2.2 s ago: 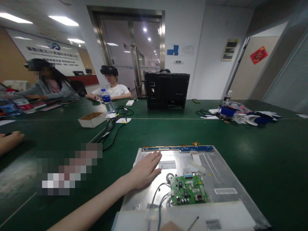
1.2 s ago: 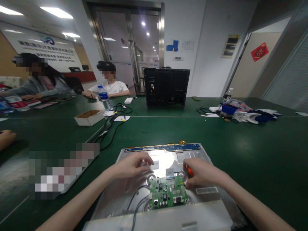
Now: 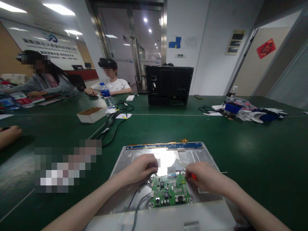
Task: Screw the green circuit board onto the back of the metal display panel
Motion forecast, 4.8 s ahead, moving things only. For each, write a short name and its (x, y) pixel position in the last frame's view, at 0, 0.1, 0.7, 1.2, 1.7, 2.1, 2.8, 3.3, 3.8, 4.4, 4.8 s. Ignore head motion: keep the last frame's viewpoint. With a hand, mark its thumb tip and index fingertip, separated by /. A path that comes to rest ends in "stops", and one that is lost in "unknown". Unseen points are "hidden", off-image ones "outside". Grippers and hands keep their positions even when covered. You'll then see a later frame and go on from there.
orange and black screwdriver: (194, 176) (195, 176) (164, 161) (161, 163) (192, 166) (193, 182) (195, 180) (195, 174) (197, 182) stops
green circuit board: (170, 190) (170, 190) (170, 190) (170, 190) (170, 190) (170, 190) (168, 179) (168, 170) (168, 183) (170, 190) (170, 190)
left hand: (157, 170)/(155, 173) (156, 169)/(154, 171) (148, 168)/(147, 167) (142, 198)/(140, 194) (150, 166)/(149, 168) (148, 173)/(149, 171) (152, 177)/(156, 180) (155, 175)/(150, 184) (154, 179)/(157, 180) (153, 182)/(157, 181) (153, 182)/(157, 181)
right hand: (191, 179)/(188, 183) (193, 178)/(189, 181) (164, 164)/(160, 164) (158, 165)/(156, 163) (186, 165)/(184, 166) (190, 183)/(180, 175) (188, 178)/(182, 178) (186, 172)/(183, 176) (189, 184)/(183, 183) (190, 200)/(180, 175) (190, 203)/(181, 176)

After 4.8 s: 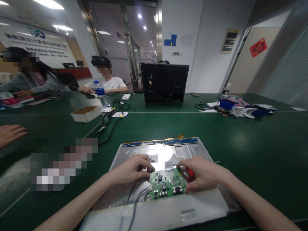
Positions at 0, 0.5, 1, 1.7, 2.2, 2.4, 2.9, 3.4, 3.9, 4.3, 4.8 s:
orange and black screwdriver: (192, 173) (194, 172) (189, 172) (187, 171) (186, 171) (186, 171) (188, 171) (191, 165) (198, 163) (193, 162) (192, 161)
left hand: (151, 176)/(154, 175) (151, 175)/(155, 175) (151, 176)/(155, 175) (150, 175)/(155, 175) (150, 172)/(155, 174) (151, 177)/(156, 174) (151, 195)/(156, 175) (154, 178)/(155, 168) (149, 162)/(150, 161) (147, 162)/(148, 162) (147, 165)/(146, 167)
right hand: (186, 193)/(177, 169) (188, 187)/(177, 167) (181, 186)/(174, 168) (181, 183)/(176, 169) (179, 182)/(176, 169) (179, 183)/(177, 171) (180, 183)/(176, 170) (183, 169)/(180, 165) (200, 141)/(194, 148) (194, 142)/(191, 153) (196, 141)/(192, 152)

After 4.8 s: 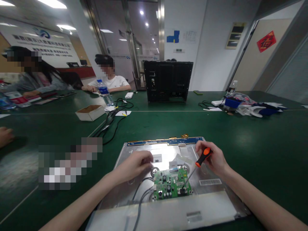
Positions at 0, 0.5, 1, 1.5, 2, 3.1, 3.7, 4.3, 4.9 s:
orange and black screwdriver: (199, 162) (199, 160) (199, 160) (198, 161) (198, 161) (191, 139) (187, 143) (182, 149) (168, 139)
left hand: (151, 165)/(150, 166) (151, 164)/(149, 168) (153, 169)/(154, 171) (153, 172)/(156, 173) (151, 173)/(157, 171) (150, 161)/(154, 159) (152, 166)/(153, 170) (153, 173)/(155, 175) (153, 173)/(154, 175)
right hand: (202, 141)/(199, 153) (202, 140)/(199, 151) (203, 141)/(199, 151) (202, 141)/(199, 152) (202, 140)/(199, 152) (198, 132)/(195, 139) (185, 143)/(187, 142) (180, 148)/(183, 146) (160, 144)/(167, 142)

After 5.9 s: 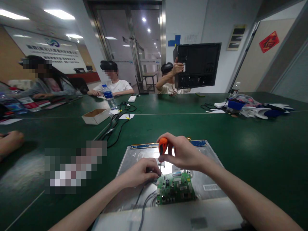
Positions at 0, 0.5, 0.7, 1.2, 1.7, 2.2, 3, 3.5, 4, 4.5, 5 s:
orange and black screwdriver: (162, 151) (159, 153) (159, 153) (158, 153) (157, 155) stops
left hand: (156, 177)/(160, 179) (157, 177)/(160, 180) (157, 177)/(160, 179) (157, 176)/(158, 178) (156, 176)/(159, 177) (156, 177)/(159, 176) (157, 177)/(161, 173) (157, 175)/(160, 174) stops
right hand: (160, 160)/(158, 148) (158, 161)/(152, 148) (158, 161)/(153, 146) (155, 158)/(151, 145) (155, 160)/(149, 147) (159, 160)/(146, 148) (158, 159)/(146, 146) (155, 161)/(145, 148) (156, 161)/(147, 146) stops

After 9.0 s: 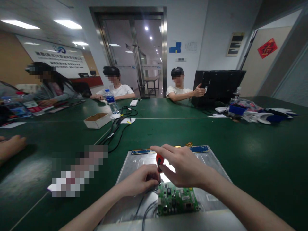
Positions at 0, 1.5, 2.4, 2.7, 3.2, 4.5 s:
right hand: (161, 167)/(150, 151) (160, 165)/(154, 156) (162, 166)/(150, 153) (158, 166)/(153, 156) (159, 166)/(152, 154) (158, 169)/(152, 158)

